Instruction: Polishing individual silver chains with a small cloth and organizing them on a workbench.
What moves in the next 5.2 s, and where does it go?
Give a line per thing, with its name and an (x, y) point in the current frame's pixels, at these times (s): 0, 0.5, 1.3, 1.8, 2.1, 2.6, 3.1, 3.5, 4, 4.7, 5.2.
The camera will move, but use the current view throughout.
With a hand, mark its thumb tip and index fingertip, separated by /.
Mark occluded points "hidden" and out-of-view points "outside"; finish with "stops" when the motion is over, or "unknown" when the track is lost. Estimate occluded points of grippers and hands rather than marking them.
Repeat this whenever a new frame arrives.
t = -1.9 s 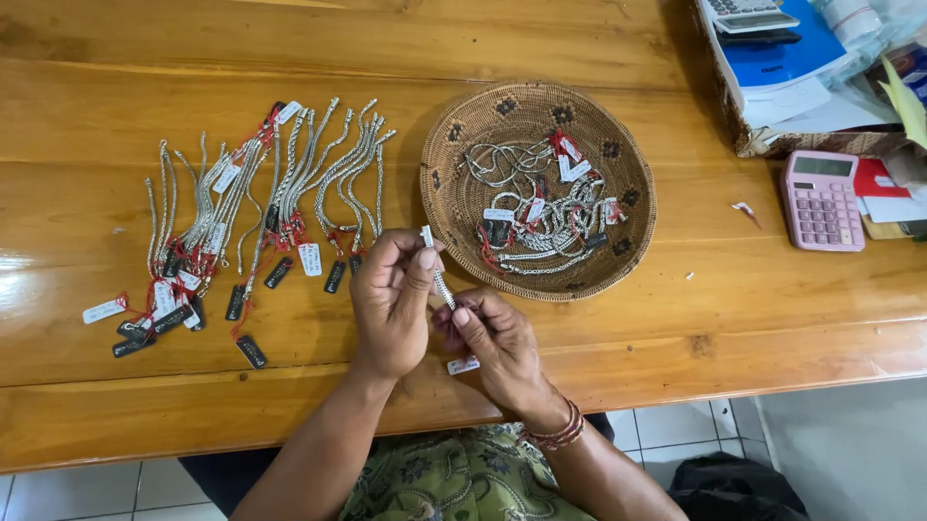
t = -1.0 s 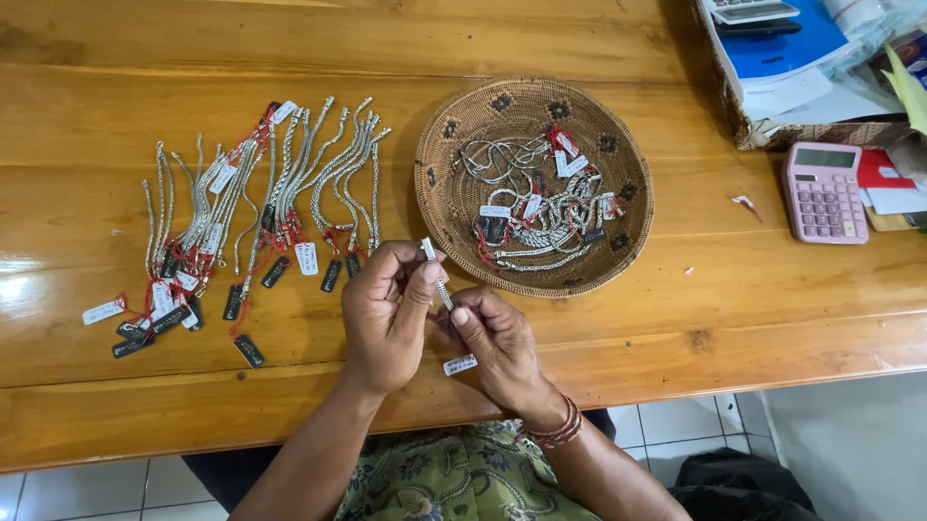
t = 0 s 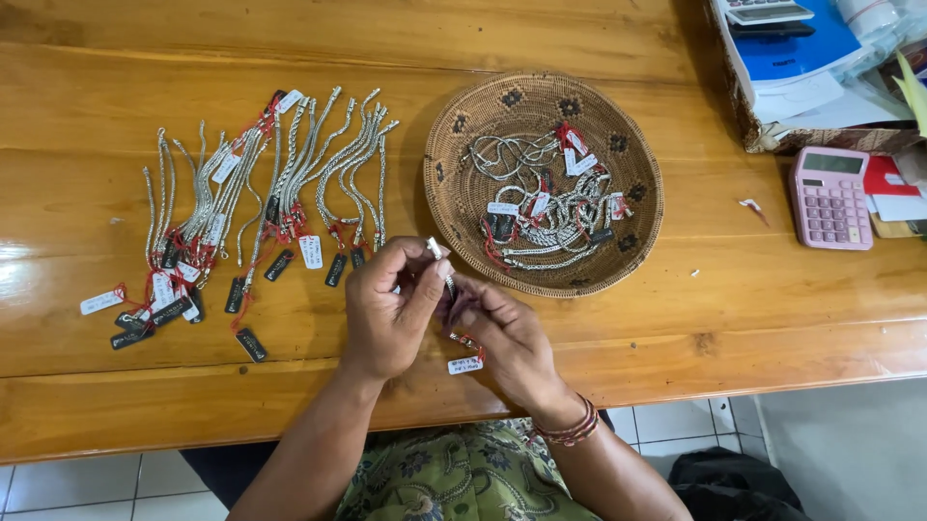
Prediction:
silver chain with white and black tags: (450, 288) (450, 297) (476, 319) (475, 329) (464, 309) (470, 326) (449, 326) (463, 329) (425, 316) (404, 332) (432, 301)
small maroon polishing cloth: (453, 310) (446, 333) (460, 325) (456, 324) (453, 334) (449, 323) (457, 357) (451, 343) (451, 355) (426, 354) (428, 314)
left hand: (436, 266)/(441, 263) (441, 259)/(449, 264) (458, 275)/(457, 273) (458, 280)/(457, 288) (450, 276)/(450, 282) (447, 282)/(457, 289) (422, 282)/(442, 290) (443, 300)/(456, 304) (376, 259)/(395, 264) (347, 258)/(363, 260) (438, 284)/(425, 292)
right hand: (455, 311)/(442, 271) (444, 318)/(438, 327) (456, 294)/(443, 302) (455, 302)/(445, 312) (450, 318)/(443, 329) (455, 316)/(440, 328) (455, 333)/(446, 350) (448, 319)/(439, 341) (452, 339)/(444, 353) (425, 346)/(422, 356) (437, 306)/(423, 266)

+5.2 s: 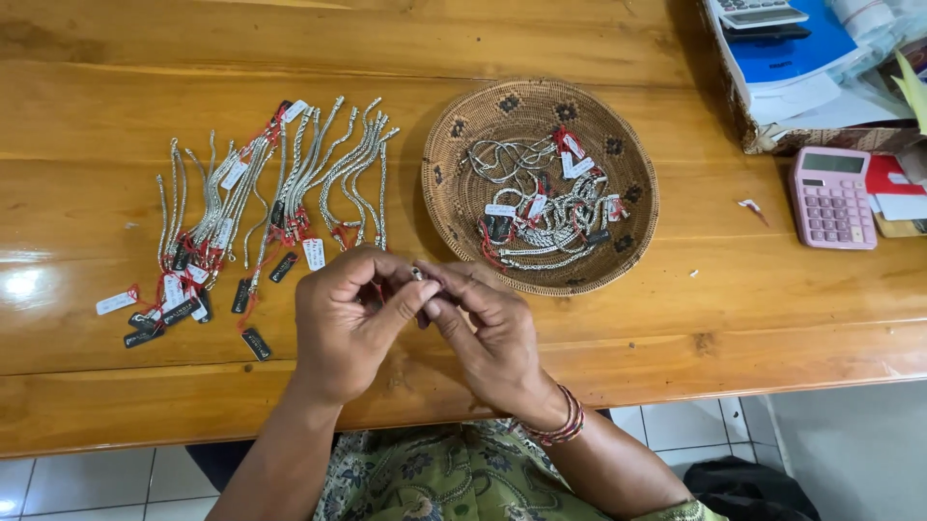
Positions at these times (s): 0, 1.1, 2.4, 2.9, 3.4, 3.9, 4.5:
silver chain with white and black tags: (416, 278) (393, 295) (428, 218) (412, 220) (396, 169) stops
small maroon polishing cloth: (426, 308) (423, 347) hidden hidden hidden hidden hidden
left hand: (435, 278)/(422, 286) (373, 236)/(364, 250) (402, 147)/(393, 131) (411, 186)/(413, 187) (422, 179)/(411, 141) (398, 150)/(384, 98) (500, 228)/(508, 241)
right hand: (435, 301)/(422, 262) (416, 346)/(428, 341) (572, 227)/(576, 224) (520, 200)/(523, 195) (536, 212)/(543, 208) (548, 164)/(546, 162) (579, 173)/(573, 174)

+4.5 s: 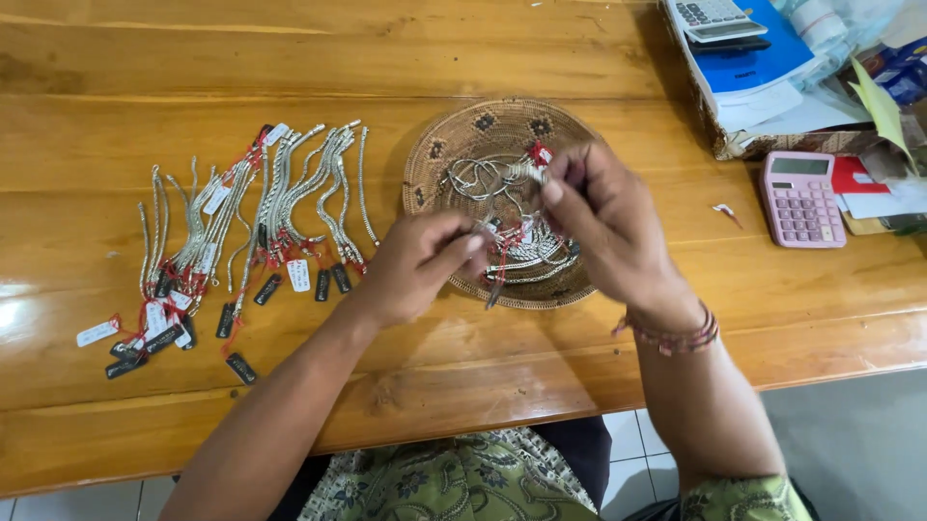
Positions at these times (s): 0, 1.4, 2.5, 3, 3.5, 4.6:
small maroon polishing cloth: hidden (485, 305) (480, 230) (461, 257) (460, 250) (459, 249)
silver chain with black tag: (510, 188) (462, 291) (432, 300) (442, 302) (455, 306) (454, 302)
left hand: (478, 243)/(487, 256) (448, 291)/(448, 246) (433, 238)/(456, 255) (449, 256)/(470, 269) (453, 269)/(474, 281) (454, 260)/(477, 278)
right hand: (550, 188)/(545, 189) (462, 301)/(459, 318) (484, 218)/(460, 206) (458, 255)/(446, 237) (468, 239)/(460, 256) (464, 245)/(457, 252)

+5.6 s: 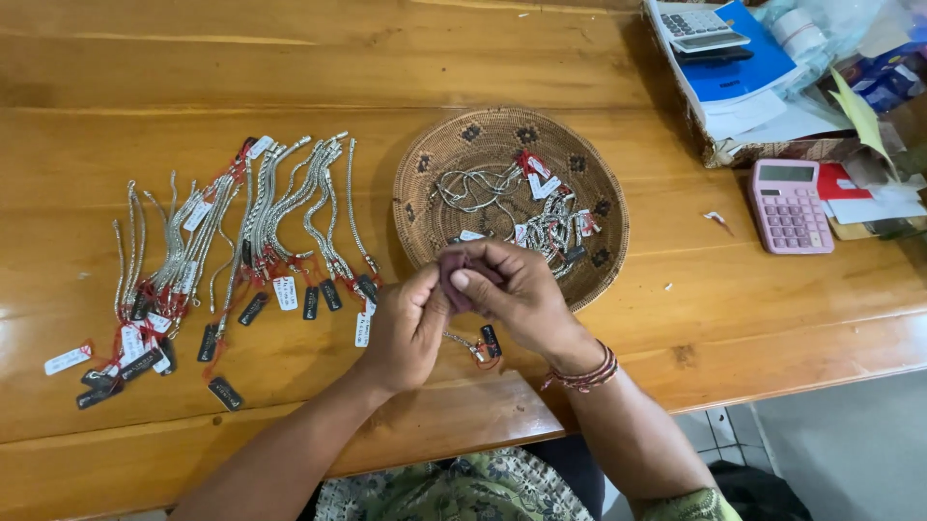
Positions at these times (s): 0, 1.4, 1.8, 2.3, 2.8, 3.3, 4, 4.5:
small maroon polishing cloth: (455, 278) (464, 260) (461, 261) (457, 270) (483, 243) (465, 273) (444, 295) (453, 284)
silver chain with black tag: (448, 324) (457, 319) (457, 319) (454, 321) (458, 302) (456, 312) (464, 322) (442, 319)
left hand: (446, 281)/(469, 297) (450, 283)/(470, 295) (451, 280)/(474, 298) (451, 281)/(463, 301) (445, 288)/(468, 293) (445, 287)/(469, 262) (444, 269)/(452, 259) (443, 268)/(449, 268)
right hand: (456, 272)/(444, 269) (473, 254)/(459, 271) (474, 259)/(461, 274) (468, 270)/(464, 274) (495, 240)/(473, 263) (452, 273)/(458, 273) (445, 283)/(440, 296) (442, 276)/(440, 298)

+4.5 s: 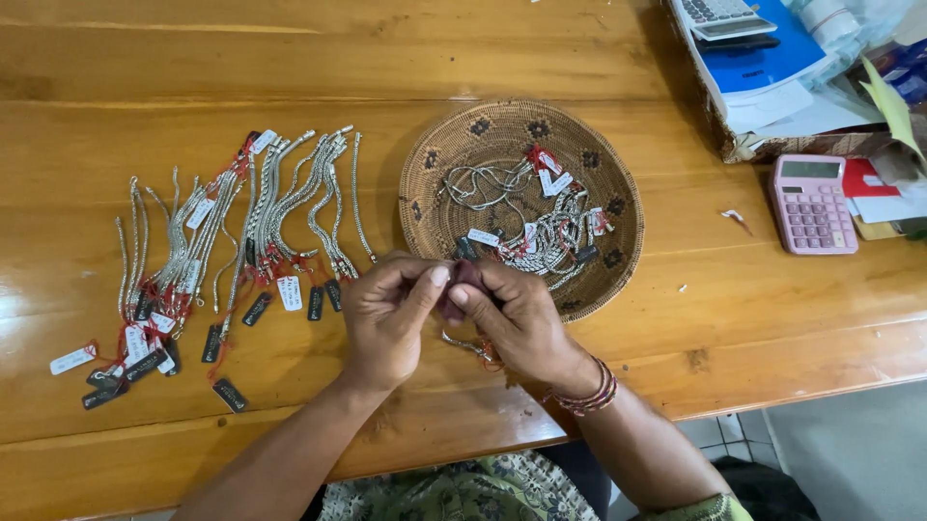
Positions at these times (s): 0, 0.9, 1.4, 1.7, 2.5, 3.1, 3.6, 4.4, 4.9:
small maroon polishing cloth: (459, 291) (457, 297) (461, 293) (457, 302) (460, 313) (458, 338) (457, 343) (447, 352) (484, 320)
silver chain with black tag: (448, 327) (438, 282) (434, 276) (429, 278) (412, 286) (395, 284) (390, 287) (391, 288) (404, 276)
left hand: (449, 274)/(455, 274) (415, 258)/(422, 252) (414, 252)/(429, 250) (393, 244)/(405, 248) (360, 228)/(376, 234) (315, 212)/(336, 218) (289, 206)/(310, 212) (322, 213)/(346, 217) (397, 243)/(418, 237)
right hand: (447, 283)/(446, 305) (450, 295)/(442, 310) (455, 293)/(454, 314) (450, 301)/(446, 322) (451, 316)/(447, 329) (451, 337)/(446, 345) (451, 349)/(444, 350) (443, 354)/(443, 352) (488, 307)/(462, 309)

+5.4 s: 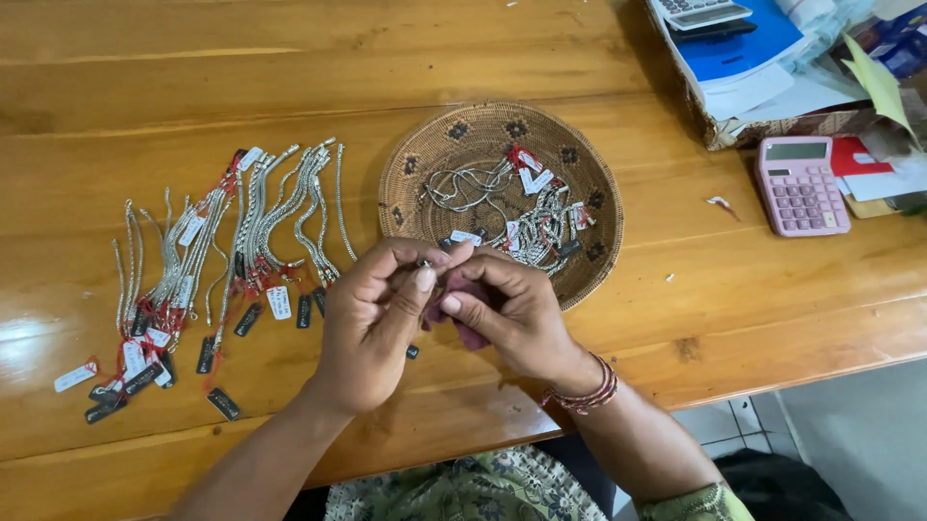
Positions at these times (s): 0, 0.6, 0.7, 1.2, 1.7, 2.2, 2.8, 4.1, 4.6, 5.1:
small maroon polishing cloth: (462, 310) (463, 305) (455, 299) (445, 313) (443, 292) (440, 307) (437, 297) (443, 305) (438, 326) (439, 327)
silver chain with black tag: (430, 287) (450, 279) (449, 279) (433, 292) (439, 273) (425, 273) (416, 263) (396, 257) (373, 264) (374, 267)
left hand: (425, 268)/(448, 258) (444, 264)/(457, 255) (438, 265)/(454, 257) (429, 267)/(442, 264) (427, 253)/(449, 245) (413, 244)/(424, 235) (408, 242)/(414, 233) (363, 225)/(375, 214) (322, 211)/(335, 199) (314, 209)/(328, 197)
right hand: (442, 300)/(441, 294) (457, 274)/(458, 305) (458, 278)/(456, 301) (440, 287)/(435, 305) (454, 278)/(453, 304) (432, 292)/(423, 297) (424, 296)/(413, 308) (433, 303)/(410, 302) (430, 331)/(412, 331) (431, 327)/(408, 324)

